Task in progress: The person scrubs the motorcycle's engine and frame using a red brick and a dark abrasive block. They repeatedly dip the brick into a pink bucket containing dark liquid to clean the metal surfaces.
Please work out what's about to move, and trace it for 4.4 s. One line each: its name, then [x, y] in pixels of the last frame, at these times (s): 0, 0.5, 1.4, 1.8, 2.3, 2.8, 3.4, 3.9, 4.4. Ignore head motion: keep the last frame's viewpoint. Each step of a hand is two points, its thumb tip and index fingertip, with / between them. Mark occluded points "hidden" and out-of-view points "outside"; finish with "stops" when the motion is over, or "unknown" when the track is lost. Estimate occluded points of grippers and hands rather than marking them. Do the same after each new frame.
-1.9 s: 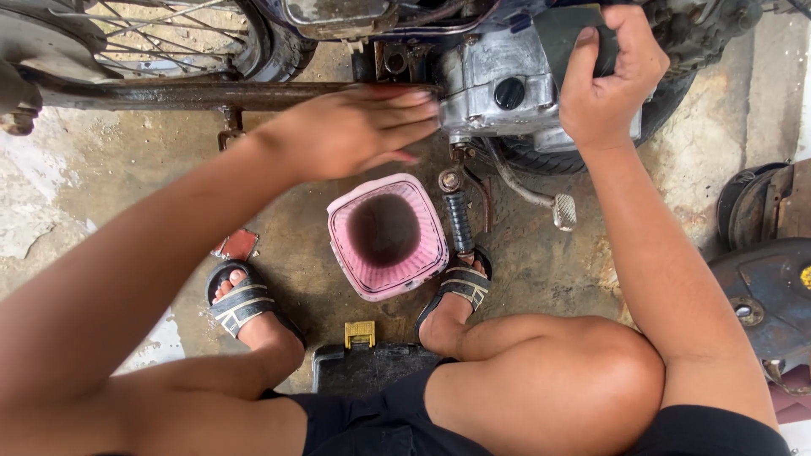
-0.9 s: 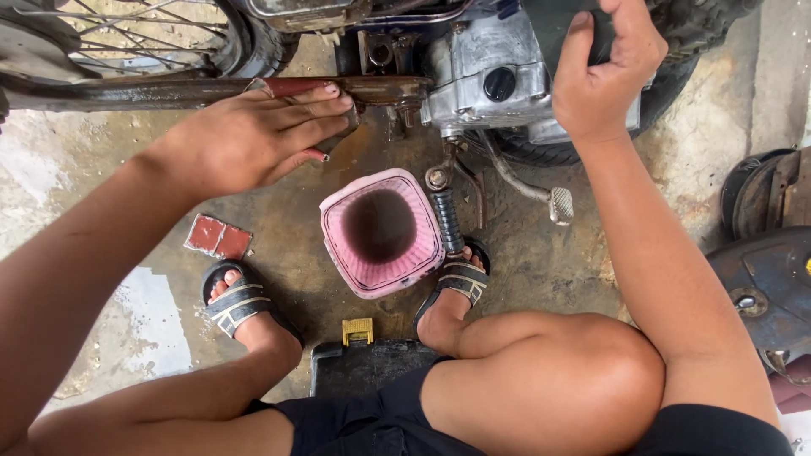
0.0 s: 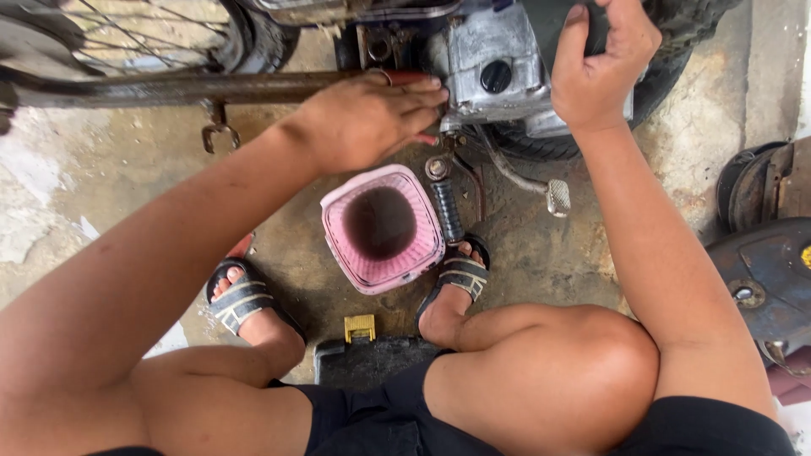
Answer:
red and grey folded sandpaper: [405, 79] [378, 80] [383, 79] [411, 78] [377, 80] [357, 106] [354, 112] [349, 116] [410, 82]
dark abrasive sheet: [553, 25] [554, 31] [553, 17] [552, 17] [550, 27] [552, 31] [547, 24] [554, 20] [584, 31]
left hand: [417, 152]/[443, 118] [395, 148]/[409, 127] [402, 144]/[430, 105] [426, 142]/[452, 107] [392, 145]/[421, 106] [354, 143]/[365, 115] [327, 154]/[361, 113] [320, 157]/[354, 121] [399, 148]/[437, 118]
right hand: [587, 4]/outside [587, 6]/outside [587, 6]/[582, 25] [586, 3]/[578, 16] [587, 5]/[571, 30] [586, 10]/[583, 45] [583, 4]/[573, 27] [583, 8]/[584, 40] outside/[619, 41]

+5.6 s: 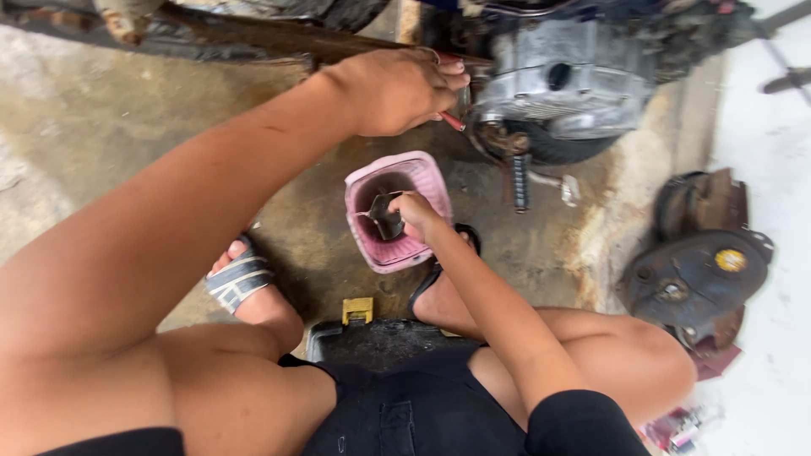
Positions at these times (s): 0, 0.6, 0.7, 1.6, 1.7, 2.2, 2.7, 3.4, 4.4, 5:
red and grey folded sandpaper: [456, 91] [458, 87] [477, 90] [456, 99] [429, 88] [494, 94] [505, 96] [487, 88] [499, 94] [508, 97]
dark abrasive sheet: [385, 217] [547, 236] [586, 224] [618, 70] [616, 63] [609, 61] [614, 51] [617, 49] stops
left hand: [441, 119]/[457, 96] [443, 113]/[463, 93] [458, 120]/[483, 95] [420, 127]/[462, 106] [403, 126]/[433, 101] [469, 131]/[494, 114] [491, 123]/[511, 101] [455, 119]/[496, 100] [468, 119]/[505, 102] [486, 124]/[514, 99]
right hand: [389, 210]/[392, 201] [545, 239]/[544, 223] [583, 226]/[588, 206] [641, 60]/[621, 55] [645, 45]/[623, 40] [640, 42]/[621, 39] [650, 42]/[631, 39] [651, 42]/[632, 37] [649, 47]/[633, 39] [651, 49]/[636, 39]

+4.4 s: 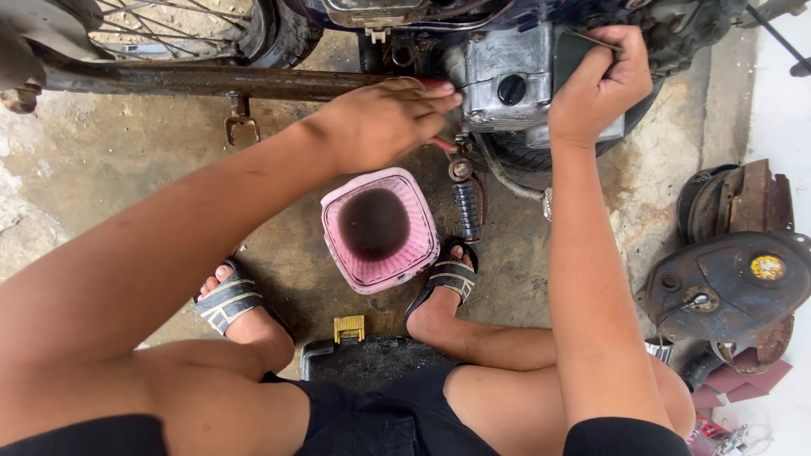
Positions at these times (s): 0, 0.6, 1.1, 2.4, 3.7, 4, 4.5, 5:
red and grey folded sandpaper: [444, 114] [454, 117] [414, 111] [450, 115] [418, 118] [291, 115] [404, 116] [391, 114]
left hand: [411, 143]/[454, 122] [430, 148]/[463, 118] [370, 147]/[417, 123] [428, 145]/[459, 117] [395, 154]/[425, 132] [265, 147]/[286, 123] [390, 150]/[412, 130] [370, 144]/[396, 135]

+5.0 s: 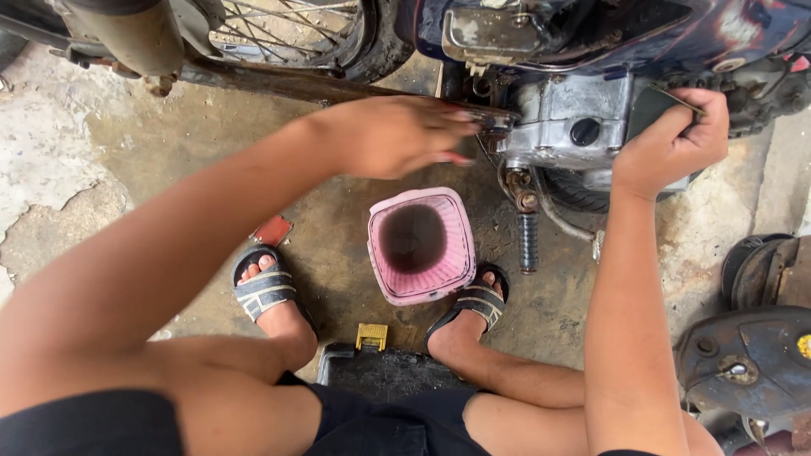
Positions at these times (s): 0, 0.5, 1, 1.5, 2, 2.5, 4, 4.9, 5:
red and grey folded sandpaper: [463, 139] [350, 121] [459, 137] [438, 140] [345, 117] [336, 116] [448, 145] [332, 116] [372, 119]
dark abrasive sheet: [651, 110] [652, 110] [692, 149] [426, 243] [422, 249] [429, 115] [667, 114] [659, 108] [661, 106]
left hand: [438, 165]/[462, 159] [323, 143]/[358, 106] [446, 156]/[471, 132] [419, 158]/[445, 131] [332, 144]/[368, 112] [323, 147]/[355, 114] [441, 163]/[455, 162] [306, 138]/[342, 106] [351, 144]/[387, 115]
right hand: [693, 112]/[670, 99] [691, 111]/[669, 100] [722, 144]/[720, 132] [440, 239]/[421, 237] [427, 245]/[428, 240] [453, 110]/[470, 138] [701, 100]/[682, 97] stops

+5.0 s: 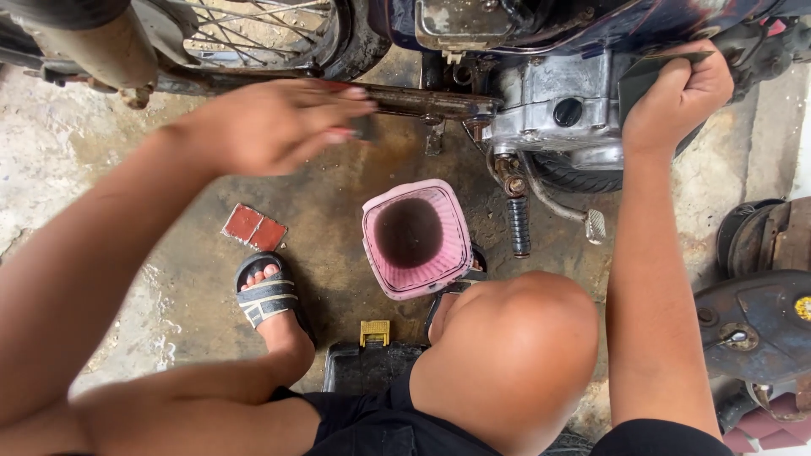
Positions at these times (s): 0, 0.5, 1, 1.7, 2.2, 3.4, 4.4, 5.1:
red and grey folded sandpaper: [355, 117] [338, 119] [376, 118] [326, 117] [351, 120] [324, 124] [477, 134] [296, 241]
dark abrasive sheet: [641, 81] [639, 85] [646, 87] [650, 87] [649, 86] [648, 90] [652, 79] [642, 61]
left hand: [336, 143]/[370, 112] [316, 144]/[348, 107] [357, 142]/[382, 139] [305, 139]/[331, 116] [333, 140]/[360, 134] [303, 144]/[335, 118] [467, 147]/[480, 131] [262, 209]/[297, 218]

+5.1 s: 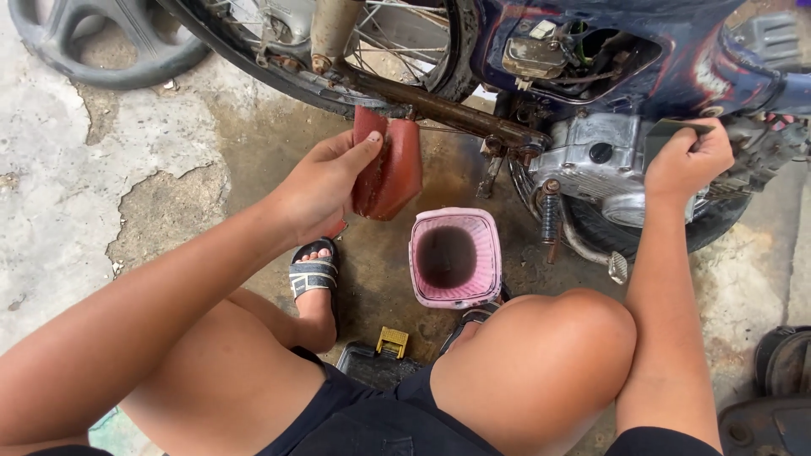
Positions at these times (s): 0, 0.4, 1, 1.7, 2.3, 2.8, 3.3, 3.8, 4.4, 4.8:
red and grey folded sandpaper: [387, 165] [381, 133] [380, 127] [394, 78] [431, 93] [445, 93] [438, 82] [443, 80] [412, 70] [464, 109]
left hand: [376, 133]/[392, 151] [379, 132]/[385, 142] [393, 134]/[376, 139] [387, 119]/[402, 110] [406, 119]/[420, 114] [437, 113]/[435, 99] [442, 113]/[445, 104] [446, 109]/[453, 103] [422, 95]/[420, 102] [461, 114]/[459, 119]

